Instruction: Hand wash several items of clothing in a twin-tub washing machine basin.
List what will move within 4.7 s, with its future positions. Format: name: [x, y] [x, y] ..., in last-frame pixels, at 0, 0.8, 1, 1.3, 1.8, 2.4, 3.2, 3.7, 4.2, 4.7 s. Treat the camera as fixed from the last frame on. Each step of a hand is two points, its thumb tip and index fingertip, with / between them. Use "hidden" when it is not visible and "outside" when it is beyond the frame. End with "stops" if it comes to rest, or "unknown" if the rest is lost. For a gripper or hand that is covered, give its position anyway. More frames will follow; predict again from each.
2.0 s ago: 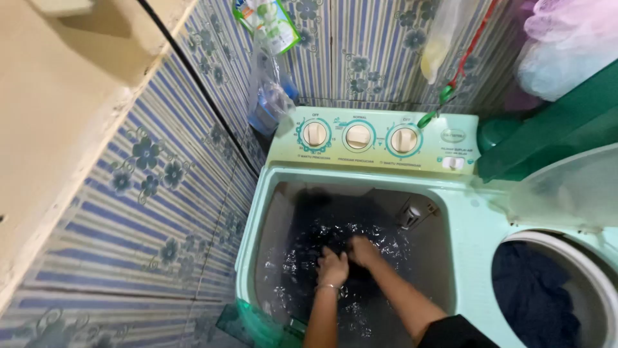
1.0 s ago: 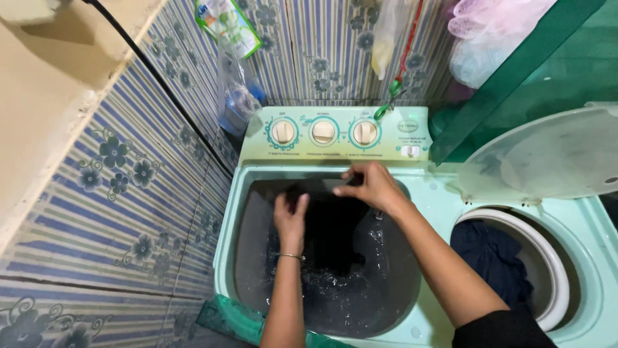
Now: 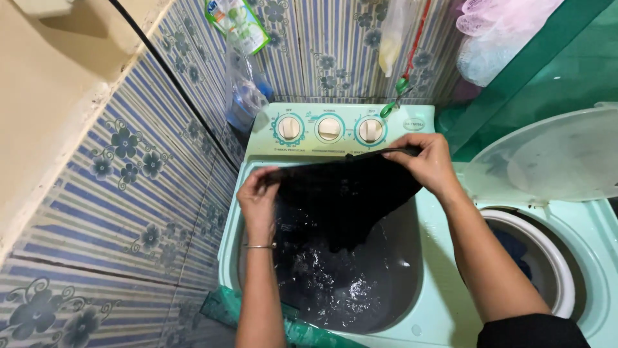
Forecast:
black garment with reddish pattern: [338, 201] [327, 226] [319, 245] [340, 254] [326, 239] [343, 190] [334, 214] [320, 229] [338, 248] [329, 213]
left hand: [280, 185]/[276, 170] [300, 215]/[289, 207] [313, 257]/[300, 242] [319, 268]/[308, 250] [332, 251]/[299, 216] [335, 227]/[319, 211] [330, 238]/[312, 214] [321, 249]/[303, 226] [313, 249]/[301, 230] [337, 243]/[294, 208]
right hand: [386, 158]/[388, 148] [319, 195]/[326, 175] [326, 235]/[326, 223] [347, 284]/[348, 282] [315, 223]/[317, 216] [330, 145]/[328, 135] [326, 179]/[334, 172] [318, 221]/[325, 215] [330, 275]/[331, 272] [315, 186]/[329, 187]

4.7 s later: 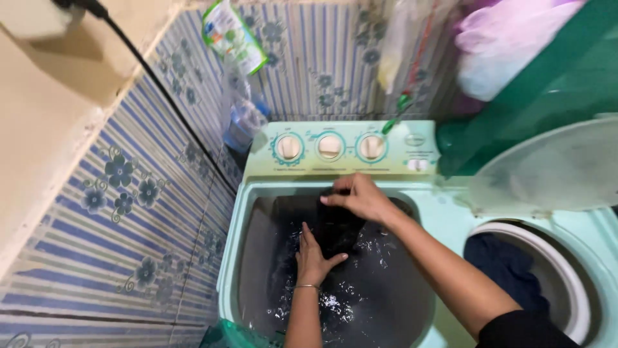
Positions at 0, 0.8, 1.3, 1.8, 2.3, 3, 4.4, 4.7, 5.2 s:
black garment with reddish pattern: [338, 227] [351, 263] [340, 234] [335, 238] [339, 252] [339, 247] [378, 258] [375, 253] [367, 250]
left hand: [346, 258]/[300, 223] [338, 236]/[324, 221] [274, 210]/[266, 192] [269, 202]/[257, 188] [342, 196]/[338, 191] [295, 253]/[332, 226] [354, 254]/[374, 252] [390, 277]/[366, 256] [372, 267]/[357, 253]
right hand: [326, 201]/[339, 201] [379, 227]/[380, 202] [389, 179]/[397, 172] [380, 179]/[392, 173] [328, 234]/[345, 185] [342, 244]/[361, 219] [391, 204]/[357, 209] [355, 213]/[351, 209] [345, 219]/[352, 191]

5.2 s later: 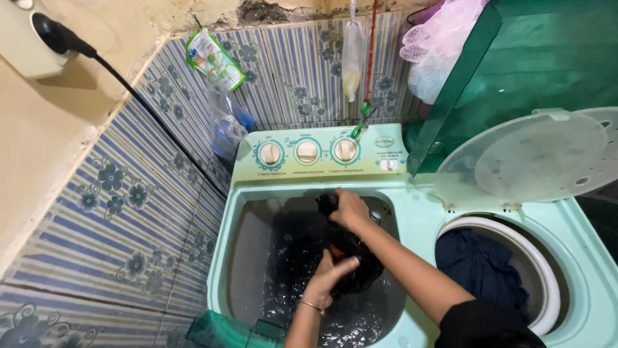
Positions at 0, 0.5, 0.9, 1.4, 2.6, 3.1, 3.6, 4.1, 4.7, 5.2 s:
black garment with reddish pattern: [351, 246] [327, 228] [331, 238] [341, 243] [325, 240] [341, 245] [344, 251] [341, 246] [324, 237] [307, 226]
left hand: [353, 260]/[342, 249] [299, 245]/[337, 231] [297, 250]/[340, 242] [360, 267]/[345, 245] [293, 256]/[343, 237] [357, 261]/[348, 248] [359, 244]/[358, 241] [342, 258]/[328, 236] [313, 219]/[311, 205] [281, 201]/[292, 197]
right hand: [331, 218]/[338, 192] [364, 186]/[337, 199] [354, 190]/[325, 191] [323, 207]/[323, 209] [356, 190]/[318, 185] [317, 227]/[320, 210] [314, 242]/[307, 231] [309, 207]/[323, 209] [303, 214]/[313, 173] [329, 240]/[318, 202]

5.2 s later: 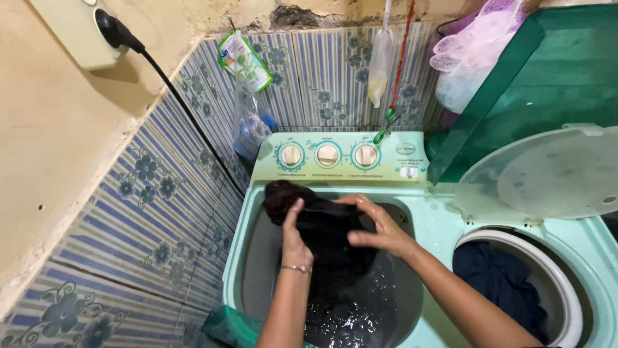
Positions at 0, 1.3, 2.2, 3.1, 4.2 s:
black garment with reddish pattern: [326, 228] [310, 217] [340, 224] [311, 212] [322, 230]
left hand: [301, 202]/[312, 198] [296, 207]/[306, 199] [361, 241]/[348, 220] [317, 213]/[312, 204] [304, 222]/[293, 206]
right hand: [348, 243]/[339, 205] [351, 216]/[348, 184] [348, 202]/[334, 212] [365, 178]/[348, 169] [350, 201]/[348, 185]

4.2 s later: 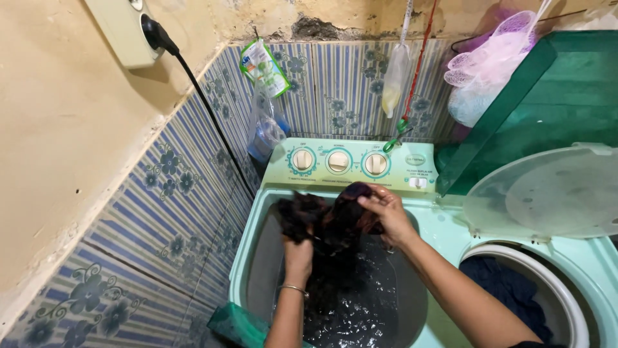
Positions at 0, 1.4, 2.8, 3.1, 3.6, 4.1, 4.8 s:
black garment with reddish pattern: [331, 227] [312, 233] [326, 221] [325, 217] [321, 214] [317, 208] [325, 207]
left hand: [314, 219]/[304, 203] [241, 187]/[252, 190] [327, 204]/[330, 186] [287, 187]/[290, 185] [316, 192]/[313, 183] [305, 177]/[311, 175] [371, 223]/[366, 211]
right hand: [360, 201]/[359, 186] [345, 260]/[343, 244] [363, 225]/[358, 236] [383, 187]/[342, 195] [368, 226]/[355, 186] [379, 206]/[365, 177] [348, 203]/[336, 209]

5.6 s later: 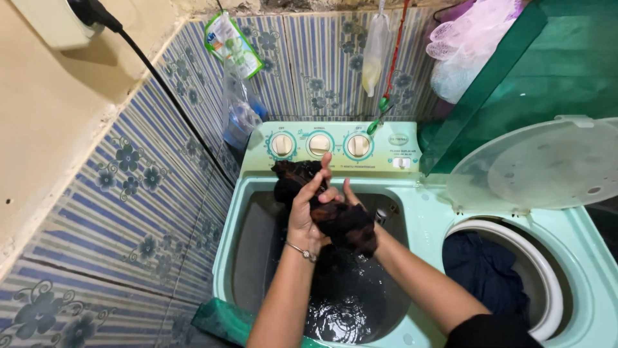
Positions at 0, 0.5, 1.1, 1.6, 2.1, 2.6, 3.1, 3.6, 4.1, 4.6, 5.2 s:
black garment with reddish pattern: [326, 211] [328, 231] [333, 242] [326, 225] [343, 228] [333, 226] [350, 231] [350, 241] [341, 248] [336, 266] [334, 225]
left hand: [319, 180]/[328, 160] [354, 237]/[348, 242] [339, 222]/[328, 203] [312, 208]/[327, 205] [326, 225]/[351, 225] [363, 227]/[339, 211] [334, 207]/[358, 210] [353, 217]/[347, 213] [354, 222]/[345, 217] [336, 218]/[325, 212] [347, 218]/[321, 199]
right hand: [348, 182]/[324, 201] [313, 211]/[315, 187] [309, 200]/[315, 177] [349, 182]/[346, 178] [355, 181]/[330, 186] [321, 196]/[319, 157] [383, 173]/[324, 162] [328, 199]/[312, 189] [303, 224]/[320, 208] [306, 231]/[302, 221] [339, 216]/[355, 169]

